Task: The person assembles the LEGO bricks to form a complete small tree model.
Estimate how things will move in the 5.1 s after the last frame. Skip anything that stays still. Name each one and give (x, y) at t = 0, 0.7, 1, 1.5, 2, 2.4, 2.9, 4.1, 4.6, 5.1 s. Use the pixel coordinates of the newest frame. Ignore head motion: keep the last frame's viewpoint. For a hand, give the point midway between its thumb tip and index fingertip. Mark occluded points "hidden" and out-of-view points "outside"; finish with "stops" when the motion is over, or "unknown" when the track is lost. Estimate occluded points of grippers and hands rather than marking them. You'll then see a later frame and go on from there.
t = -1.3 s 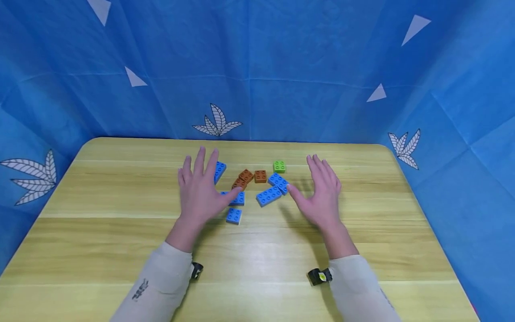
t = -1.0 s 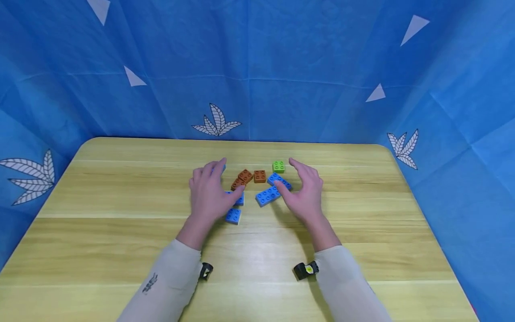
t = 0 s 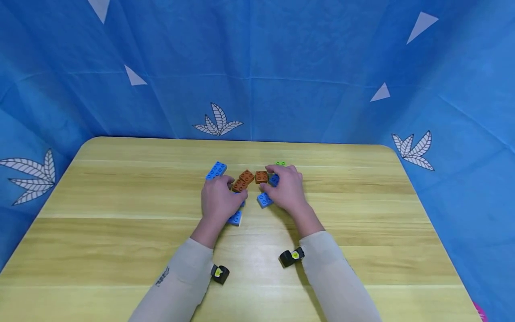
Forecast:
brown square brick: (239, 186) (239, 186) (240, 184) (242, 179) (254, 194) (268, 215) (261, 212) (264, 207) stops
brown square brick: (262, 177) (260, 177) (261, 174) (277, 175) (282, 193) (280, 200) (275, 200) (280, 196) (275, 201) (271, 203)
long blue brick: (265, 199) (265, 199) (265, 199) (265, 199) (265, 199) (265, 199) (268, 194) (264, 187) stops
long blue brick: (235, 200) (235, 200) (235, 200) (235, 200) (235, 200) (235, 200) (230, 195) (229, 188) stops
small blue square brick: (236, 218) (236, 218) (236, 218) (236, 218) (231, 213) (227, 209) (223, 205) (221, 198) stops
left hand: (242, 185) (242, 187) (241, 185) (243, 179) (255, 196) (268, 218) (262, 214) (265, 207) stops
right hand: (264, 176) (262, 175) (264, 172) (279, 176) (285, 194) (283, 203) (278, 201) (284, 197) (278, 201) (273, 204)

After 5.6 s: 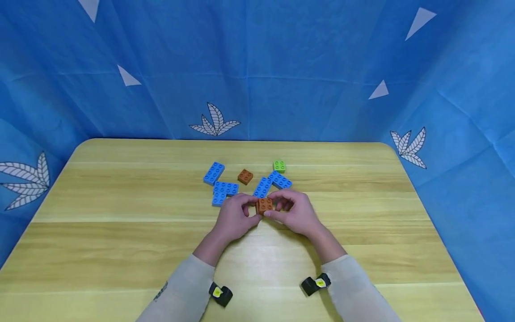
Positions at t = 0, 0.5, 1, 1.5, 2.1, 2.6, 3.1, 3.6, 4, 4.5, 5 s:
right hand: (268, 205) (267, 205) (266, 206) (265, 206) (267, 206) (265, 207) (265, 208) (270, 195) (259, 174) (249, 171) (247, 174)

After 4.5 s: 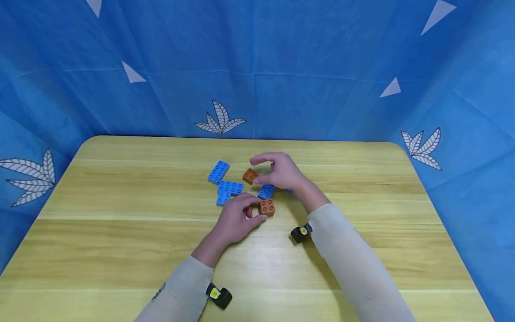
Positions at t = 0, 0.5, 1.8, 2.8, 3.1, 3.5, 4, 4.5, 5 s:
brown square brick: (250, 176) (250, 176) (248, 174) (271, 194) (271, 200) stops
right hand: (254, 171) (252, 173) (250, 174) (275, 195) (274, 201) (271, 203) (268, 204) (269, 205) (286, 193)

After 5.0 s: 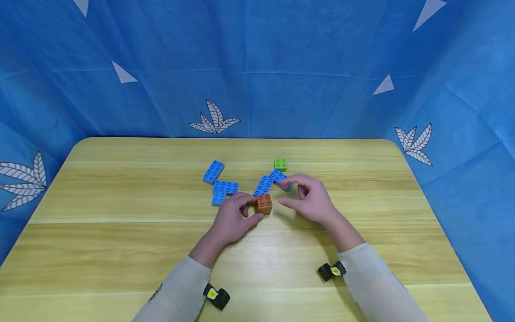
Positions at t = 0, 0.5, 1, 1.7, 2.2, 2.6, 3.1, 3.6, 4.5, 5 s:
brown square brick: (264, 201) (264, 202) (262, 204) (266, 204) (276, 201) (275, 200) (275, 201) (276, 201) (280, 200) (280, 200)
long blue brick: (263, 185) (263, 185) (263, 185) (263, 185) (263, 187) (261, 189) (257, 195) (260, 189) (264, 196) (265, 196)
left hand: (263, 207) (262, 207) (256, 207) (256, 198) (261, 194) (257, 194) (257, 196) (254, 190) (255, 195) (255, 195)
right hand: (281, 192) (283, 183) (275, 202) (271, 206) (279, 204) stops

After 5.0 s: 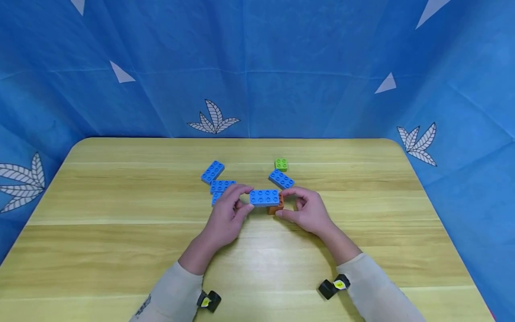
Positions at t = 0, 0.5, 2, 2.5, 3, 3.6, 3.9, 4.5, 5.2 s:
long blue brick: (281, 180) (281, 180) (281, 180) (281, 180) (281, 180) (281, 180) (282, 180) (287, 178) (296, 187)
left hand: (255, 196) (256, 196) (266, 197) stops
right hand: (280, 204) (278, 198) (277, 197) (274, 198) (274, 199) (291, 180) (286, 182) (292, 180) (302, 189)

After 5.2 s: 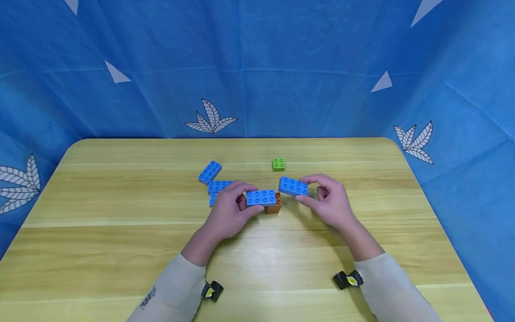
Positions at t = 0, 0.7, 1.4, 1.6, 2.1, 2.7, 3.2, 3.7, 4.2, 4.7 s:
long blue brick: (294, 187) (291, 195) stops
left hand: (263, 198) (265, 197) (283, 196) (284, 195) (284, 196) (284, 197) (280, 198) (247, 180) (216, 183) (213, 187)

